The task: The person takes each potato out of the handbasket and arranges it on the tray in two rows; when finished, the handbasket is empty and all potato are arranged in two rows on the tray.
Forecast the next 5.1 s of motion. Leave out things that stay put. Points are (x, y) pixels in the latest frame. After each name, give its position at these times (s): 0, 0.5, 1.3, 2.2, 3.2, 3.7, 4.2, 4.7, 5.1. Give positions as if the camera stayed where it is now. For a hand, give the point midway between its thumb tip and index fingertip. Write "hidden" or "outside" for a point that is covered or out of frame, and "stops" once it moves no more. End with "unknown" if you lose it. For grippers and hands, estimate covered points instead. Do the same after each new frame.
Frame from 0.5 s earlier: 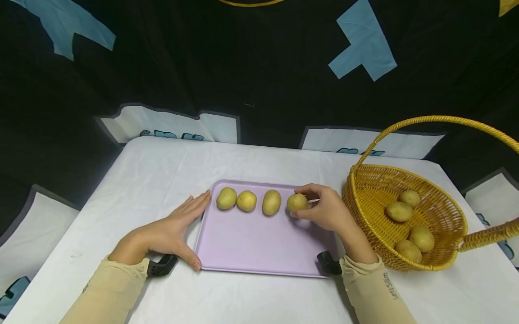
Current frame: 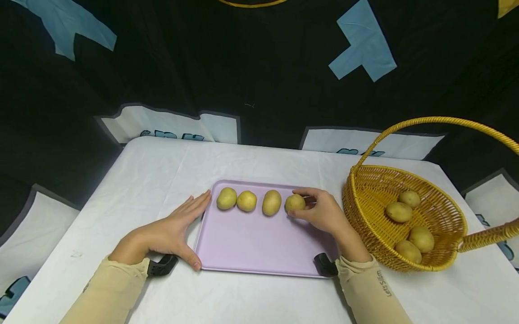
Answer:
yellow potato: (398, 212) (398, 212) (398, 212) (398, 212) (385, 206) (383, 205) (380, 190) (347, 188) (299, 201)
right hand: (285, 203) (284, 205) (305, 192) (363, 171) (368, 203) (367, 205) (362, 190) (330, 188) (285, 202)

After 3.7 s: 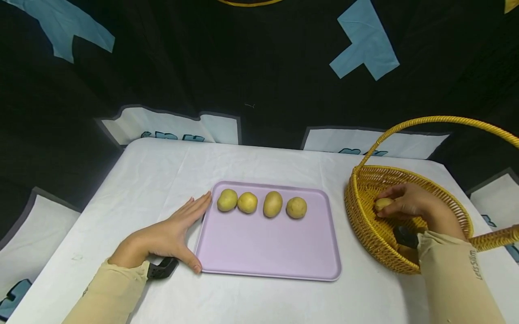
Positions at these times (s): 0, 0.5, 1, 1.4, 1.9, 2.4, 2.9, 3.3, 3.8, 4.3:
yellow potato: (386, 206) (383, 191) (349, 189) (300, 203) (246, 221) (224, 235) (221, 234) stops
right hand: (370, 206) (365, 191) (332, 189) (286, 203) (234, 225) (213, 235) (210, 234) (212, 230) (214, 226) (247, 202)

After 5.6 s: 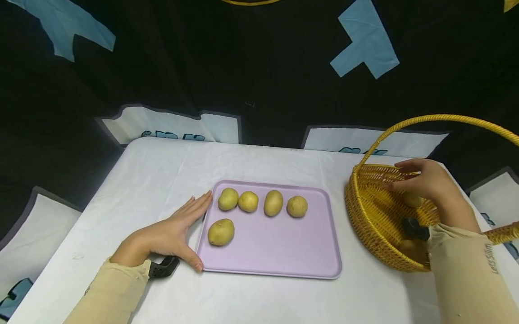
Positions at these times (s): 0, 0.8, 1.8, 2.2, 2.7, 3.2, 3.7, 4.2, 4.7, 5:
yellow potato: (413, 198) (393, 199) (388, 199) (384, 199) (384, 193) (393, 178) (381, 183) (351, 187) (297, 204) (273, 218)
right hand: (382, 175) (380, 197) (371, 199) (367, 199) (368, 194) (373, 177) (364, 179) (336, 187) (285, 205) (261, 219)

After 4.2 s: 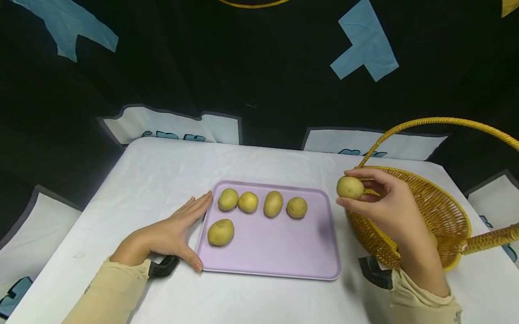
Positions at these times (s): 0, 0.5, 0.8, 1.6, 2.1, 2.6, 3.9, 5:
yellow potato: (350, 188) (297, 205) (274, 218) (251, 239) (249, 239) stops
right hand: (336, 188) (285, 206) (261, 219) (241, 241) (240, 240) (240, 238) (284, 213) (349, 204)

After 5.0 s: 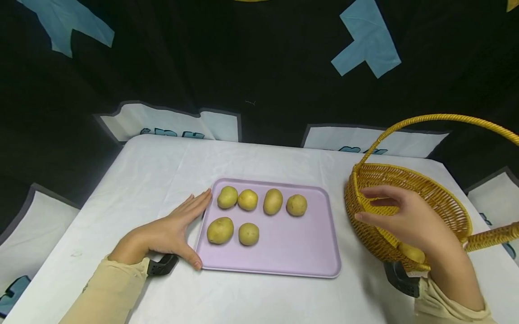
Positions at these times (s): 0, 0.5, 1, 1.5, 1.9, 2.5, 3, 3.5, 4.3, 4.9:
yellow potato: (411, 252) (409, 249) (408, 247) (398, 244) (399, 244) (394, 225) (387, 213) (362, 206) (287, 235) (276, 237)
right hand: (350, 203) (383, 228) (393, 240) (386, 241) (385, 243) (380, 223) (371, 211) (351, 205) (278, 234) (267, 236)

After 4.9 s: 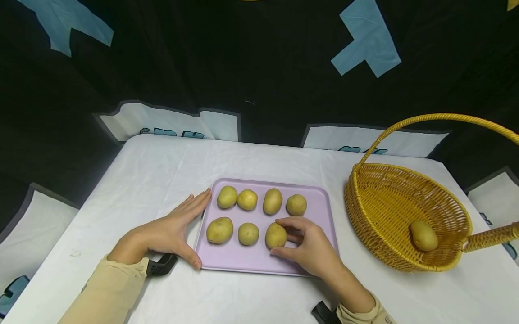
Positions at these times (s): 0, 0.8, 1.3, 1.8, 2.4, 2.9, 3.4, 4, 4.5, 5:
yellow potato: (423, 236) (423, 236) (423, 236) (423, 236) (423, 236) (423, 236) (420, 231) (408, 232) (407, 223) (400, 215)
right hand: (267, 236) (269, 235) (290, 220) (322, 209) (382, 215) (401, 228) (398, 232) (391, 230) (390, 220) (382, 209)

